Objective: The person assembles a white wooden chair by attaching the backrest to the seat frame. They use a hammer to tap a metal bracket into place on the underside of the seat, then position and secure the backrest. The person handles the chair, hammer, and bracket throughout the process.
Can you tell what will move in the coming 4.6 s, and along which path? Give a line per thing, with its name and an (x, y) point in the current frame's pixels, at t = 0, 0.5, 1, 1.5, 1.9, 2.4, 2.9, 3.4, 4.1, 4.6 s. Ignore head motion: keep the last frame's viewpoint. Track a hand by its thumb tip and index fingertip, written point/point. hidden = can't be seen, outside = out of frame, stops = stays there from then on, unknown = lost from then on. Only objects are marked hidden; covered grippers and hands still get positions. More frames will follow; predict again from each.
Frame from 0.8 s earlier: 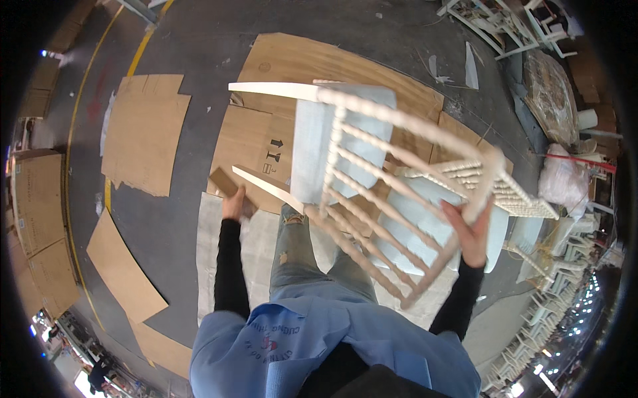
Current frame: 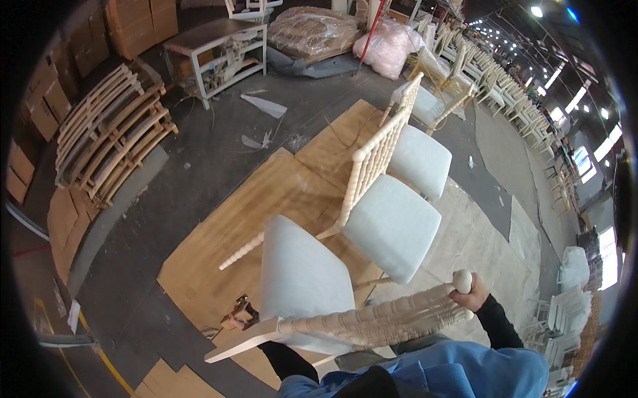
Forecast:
white wooden chair with pale blue seat: (314, 298) (364, 307) (429, 296) (412, 264) (379, 256) (454, 223) (457, 215) (431, 214) (418, 210) (418, 210)
cardboard corner piece with clear plastic bag: (229, 326) (293, 344) (501, 323) (509, 247) (475, 219) (456, 223) (456, 218) (444, 210) (439, 196) (413, 218)
small metal hammer: (242, 306) (305, 317) (500, 309) (509, 230) (472, 205) hidden hidden hidden (421, 185) (406, 174)
left hand: (269, 328)/(277, 326) (405, 291)/(410, 294) (504, 270)/(505, 271) (508, 230)/(506, 233) (472, 205)/(469, 207) (449, 213)/(450, 212) (453, 203)/(447, 204) (444, 196)/(439, 201) (446, 203)/(433, 204) (421, 223)/(406, 224)
right hand: (449, 299)/(452, 293) (494, 292)/(499, 295) (523, 290)/(524, 294) (508, 275)/(508, 279) (479, 261)/(476, 264) (493, 268)/(482, 243) (484, 209)/(481, 209) (487, 203)/(480, 201) (417, 183)/(417, 187) (405, 178)/(401, 171)

